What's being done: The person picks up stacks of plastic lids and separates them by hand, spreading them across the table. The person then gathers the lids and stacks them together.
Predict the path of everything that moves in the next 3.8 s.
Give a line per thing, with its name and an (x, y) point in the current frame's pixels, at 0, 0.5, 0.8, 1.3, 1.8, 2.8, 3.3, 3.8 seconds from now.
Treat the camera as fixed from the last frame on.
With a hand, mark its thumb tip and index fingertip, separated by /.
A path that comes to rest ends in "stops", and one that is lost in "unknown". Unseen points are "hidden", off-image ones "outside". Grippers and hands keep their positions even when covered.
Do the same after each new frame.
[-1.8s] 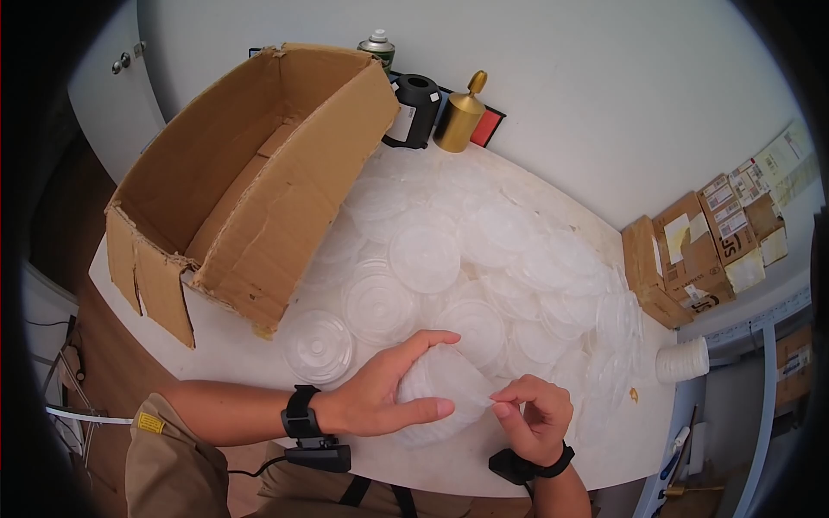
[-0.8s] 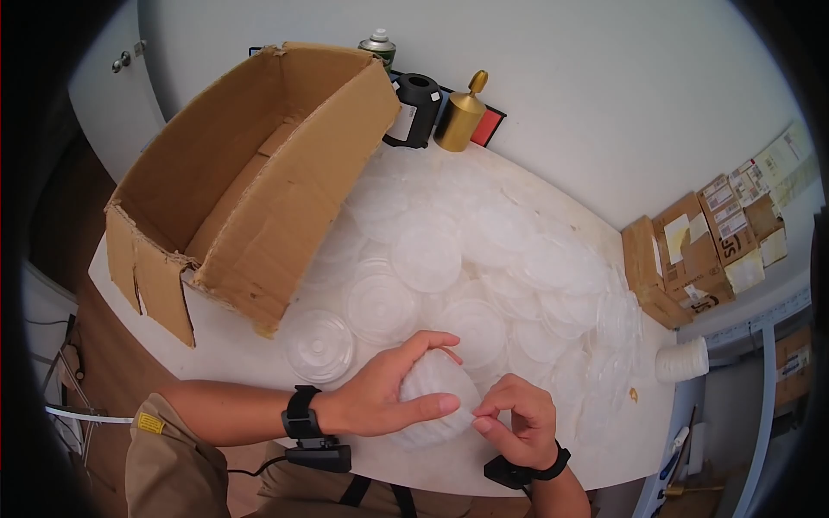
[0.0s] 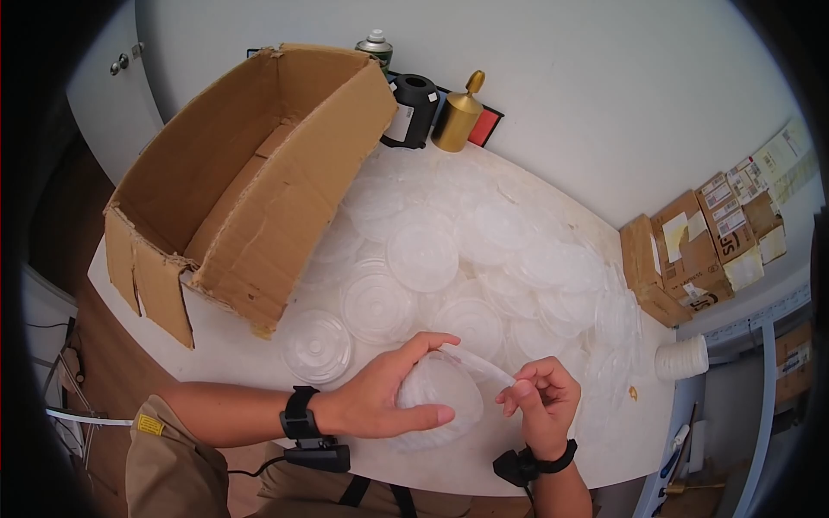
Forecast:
clear plastic lid: hidden hidden (458, 380) (471, 369) hidden hidden hidden hidden
left hand: (444, 417)/(460, 345) (442, 415)/(459, 344) (444, 410)/(460, 345) (446, 408)/(461, 347) (442, 410)/(459, 347) (446, 426)/(457, 334) (444, 431)/(461, 337) (436, 432)/(456, 329)
right hand: (519, 380)/(517, 378) (609, 329)/(620, 304) (498, 399)/(495, 381) (507, 391)/(503, 389) (608, 327)/(622, 303) (470, 418)/(473, 414) (470, 423)/(471, 421) (461, 430)/(462, 429)

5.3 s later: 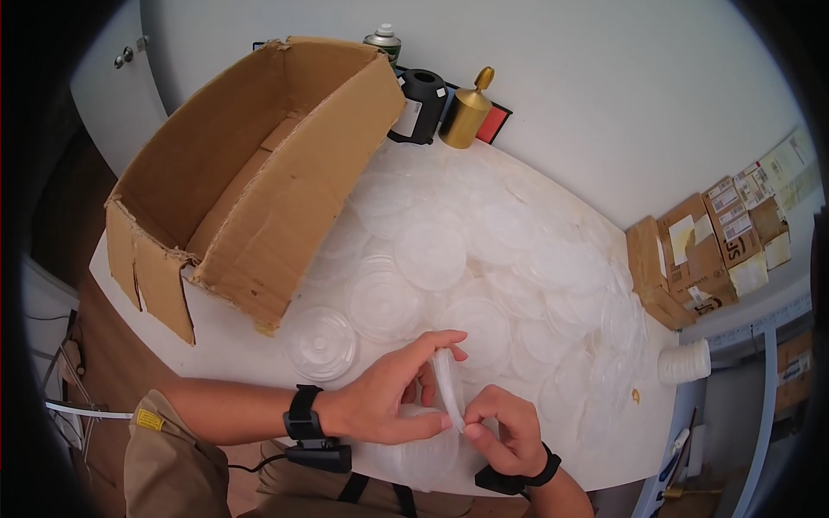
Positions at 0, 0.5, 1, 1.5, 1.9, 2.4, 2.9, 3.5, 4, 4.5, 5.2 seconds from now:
clear plastic lid: (451, 387) (453, 379) (461, 374) (482, 378) (469, 370) (470, 370) (471, 371) (625, 292) hidden hidden hidden
clear plastic lid: hidden hidden (442, 376) (443, 370) (445, 372) (446, 370) (450, 366) (464, 359) (475, 362) (430, 295) hidden
left hand: (438, 421)/(463, 337) (442, 407)/(462, 336) (452, 416)/(431, 348) (438, 386)/(441, 355) (452, 417)/(451, 400) (451, 416)/(448, 401) (445, 406)/(443, 399) (438, 386)/(435, 381) (439, 386)/(438, 381) (427, 379)/(412, 278) (424, 388)/(424, 285)
right hand: (465, 423)/(467, 422) (467, 413)/(470, 410) (468, 412)/(473, 409) (490, 405)/(489, 402) (467, 411)/(470, 404) (466, 409)/(469, 403) (466, 410)/(470, 403) (606, 340)/(610, 323) (547, 354)/(553, 319) (585, 343)/(592, 330) (466, 434)/(475, 372)

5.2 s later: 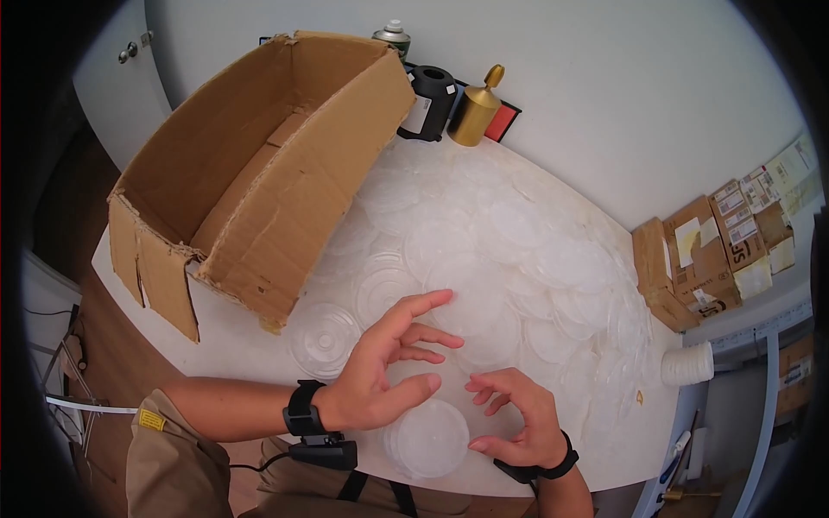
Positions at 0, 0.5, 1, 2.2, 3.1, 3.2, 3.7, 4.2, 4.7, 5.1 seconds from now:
stack of clear plastic lids: (427, 438) (427, 438) (425, 439) (452, 396) (442, 392) (442, 392) (443, 394) (445, 390) (446, 383) (445, 381)
clear plastic lid: hidden hidden hidden hidden hidden hidden hidden (476, 382) (642, 291) (642, 306)
left hand: (435, 389)/(435, 284) (423, 360)/(445, 311) (411, 366)/(442, 362) (461, 435)/(472, 341) (457, 419)/(467, 348) (455, 420)/(467, 349) (461, 426)/(470, 349) (462, 423)/(467, 348) (459, 413)/(467, 342) (458, 411)/(468, 343)
right hand: (475, 434)/(484, 372) (438, 482)/(441, 389) (427, 475)/(413, 400) (440, 444)/(471, 350) (474, 421)/(479, 416) (474, 421)/(479, 416) (481, 419)/(484, 415) (495, 402)/(502, 394) (628, 339)/(633, 324) (633, 337)/(639, 316)

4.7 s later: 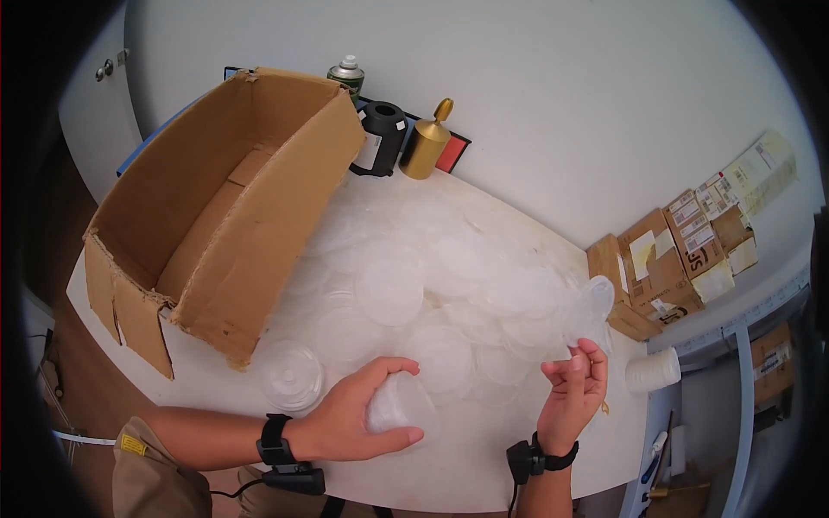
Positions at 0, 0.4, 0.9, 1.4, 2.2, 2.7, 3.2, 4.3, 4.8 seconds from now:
clear plastic lid: hidden hidden hidden (425, 407) (609, 323) hidden hidden hidden hidden
clear plastic lid: hidden hidden hidden hidden hidden hidden hidden (431, 404) (541, 322)
right hand: (578, 358)/(582, 342) (583, 355)/(590, 334) (431, 440)/(437, 432) (443, 434)/(447, 429) (596, 350)/(609, 331) (435, 445)/(435, 431) (488, 398)/(487, 397) (457, 427)/(457, 418) (540, 371)/(554, 342)

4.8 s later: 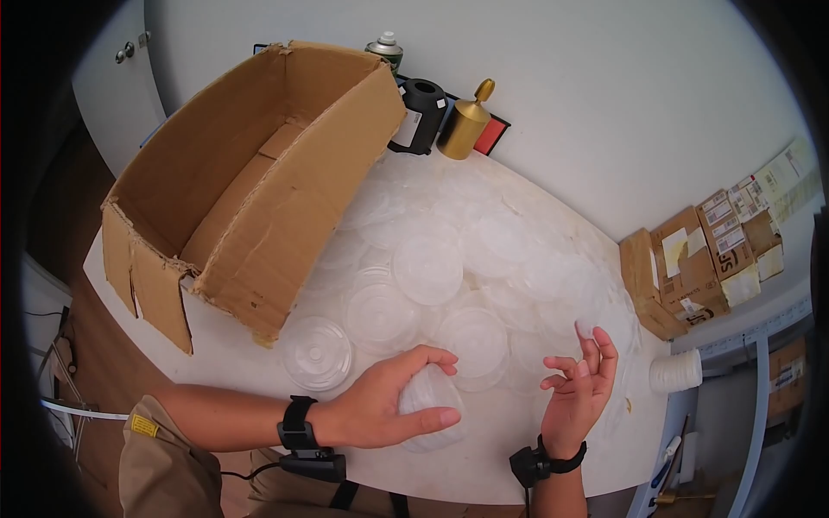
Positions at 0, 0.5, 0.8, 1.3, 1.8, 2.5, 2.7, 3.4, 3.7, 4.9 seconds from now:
left hand: (444, 417)/(457, 365) (451, 418)/(453, 364) (454, 423)/(455, 359) (454, 425)/(452, 358) (445, 419)/(454, 360) (419, 411)/(456, 359) (420, 416)/(457, 360) (430, 447)/(471, 382) (430, 444)/(467, 375) (451, 420)/(454, 364)
right hand: (578, 362)/(591, 333) (492, 415)/(496, 390) (468, 426)/(471, 422) (473, 420)/(473, 417) (466, 430)/(470, 424) (462, 430)/(467, 425) (456, 434)/(458, 430) (442, 453)/(451, 448) (464, 444)/(468, 439) (472, 426)/(476, 411)

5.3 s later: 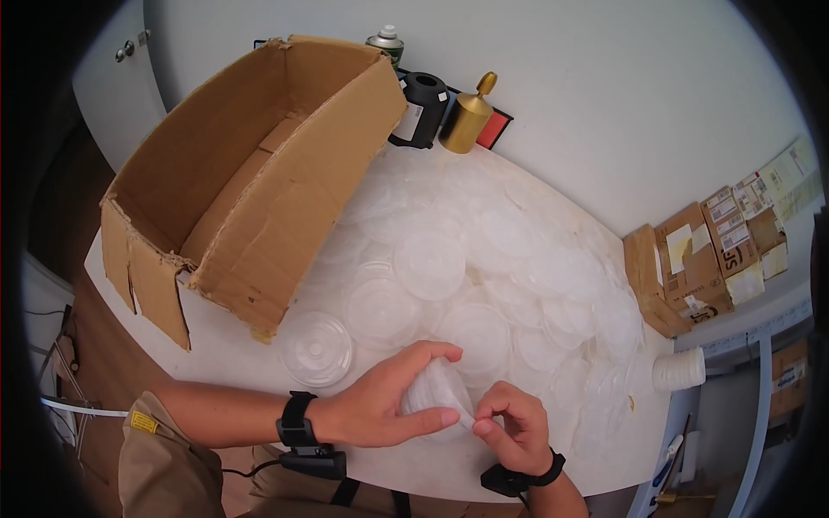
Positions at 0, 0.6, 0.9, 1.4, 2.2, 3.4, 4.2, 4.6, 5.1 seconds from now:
clear plastic lid: hidden hidden hidden hidden hidden (460, 381) (495, 357) (518, 321) (486, 304)
right hand: (473, 423)/(477, 419) (472, 423)/(473, 421) (501, 397)/(498, 400) (579, 368)/(578, 342) (453, 436)/(462, 411) (483, 413)/(485, 410) (532, 378)/(533, 375) (530, 375)/(541, 348) (486, 404)/(498, 360)

